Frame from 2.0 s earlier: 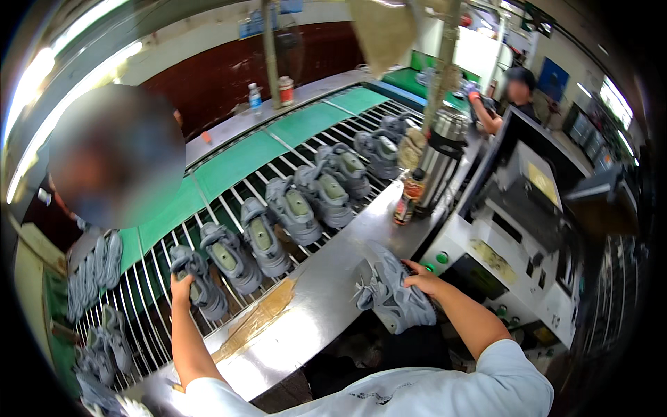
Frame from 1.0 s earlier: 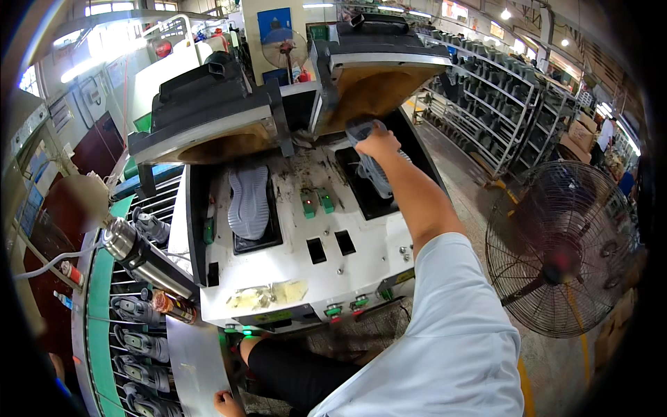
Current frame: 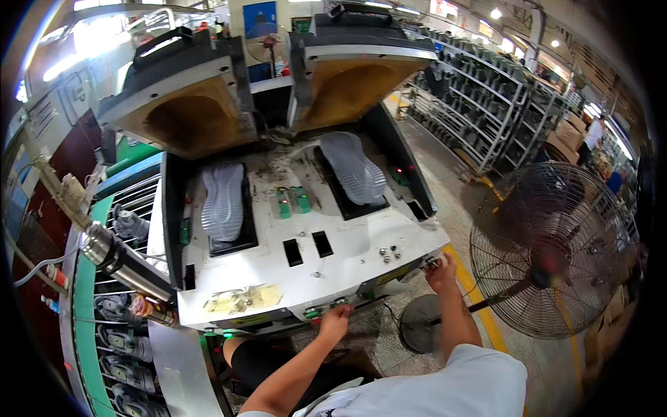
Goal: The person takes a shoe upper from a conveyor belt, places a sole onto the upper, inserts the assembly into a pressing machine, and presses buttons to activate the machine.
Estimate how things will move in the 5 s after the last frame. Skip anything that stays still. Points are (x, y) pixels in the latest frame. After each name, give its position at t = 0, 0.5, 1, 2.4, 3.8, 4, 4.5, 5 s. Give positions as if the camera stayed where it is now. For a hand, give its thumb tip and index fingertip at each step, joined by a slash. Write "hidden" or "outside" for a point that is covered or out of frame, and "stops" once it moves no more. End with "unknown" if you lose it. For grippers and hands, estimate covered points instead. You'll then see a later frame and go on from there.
grey sneaker: (222, 201) (222, 201) (233, 190) outside hidden hidden hidden hidden
left hand: (344, 309)/(348, 310) (213, 408)/(215, 406) outside outside outside outside outside outside
right hand: (446, 256)/(438, 265) (241, 248)/(245, 234) (222, 192)/(244, 162) (197, 332)/(183, 319) (202, 327)/(197, 321) (206, 328)/(198, 322) (204, 333)/(198, 327) (206, 334)/(199, 328)

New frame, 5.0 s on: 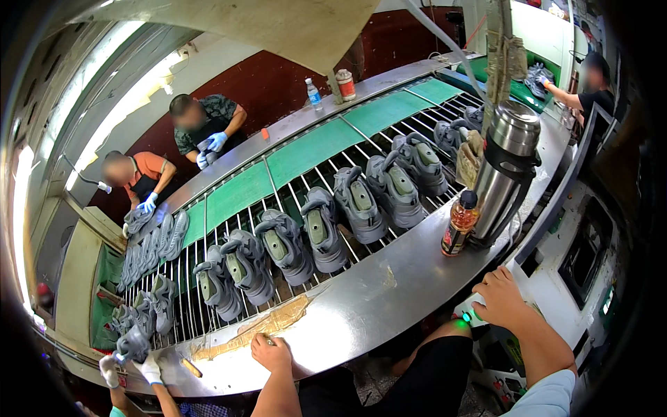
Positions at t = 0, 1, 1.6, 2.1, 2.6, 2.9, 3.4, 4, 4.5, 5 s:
grey sneaker: (133, 343) (133, 343) (201, 247) (214, 232) (202, 247) (192, 301) outside (611, 294) (602, 254) (607, 257)
left hand: (273, 340)/(263, 336) (272, 340)/(260, 335) (185, 266)/(173, 254) (207, 251)/(196, 227) (204, 265)/(186, 246) (198, 314)/(180, 287) outside (355, 343)/(354, 343) (346, 339)/(343, 340) (324, 312)/(330, 313)
right hand: (476, 305)/(477, 293) (479, 292)/(482, 285) (502, 288)/(499, 285) (514, 292)/(510, 288) (503, 291)/(502, 288) (443, 318)/(441, 310) outside/(288, 401) (619, 286)/(628, 267) (603, 228)/(618, 236) (585, 294)/(599, 284)

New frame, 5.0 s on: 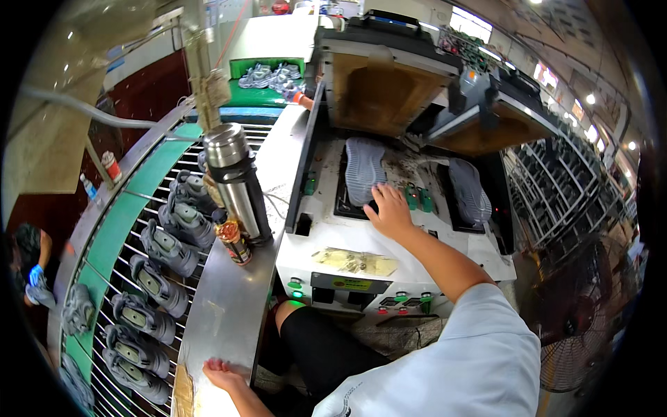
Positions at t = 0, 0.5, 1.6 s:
left hand: (206, 361)/(210, 359) (262, 303)/(267, 300) (228, 377)/(212, 374)
right hand: (369, 205)/(378, 191) (437, 213)/(441, 195) (348, 192)/(357, 167)

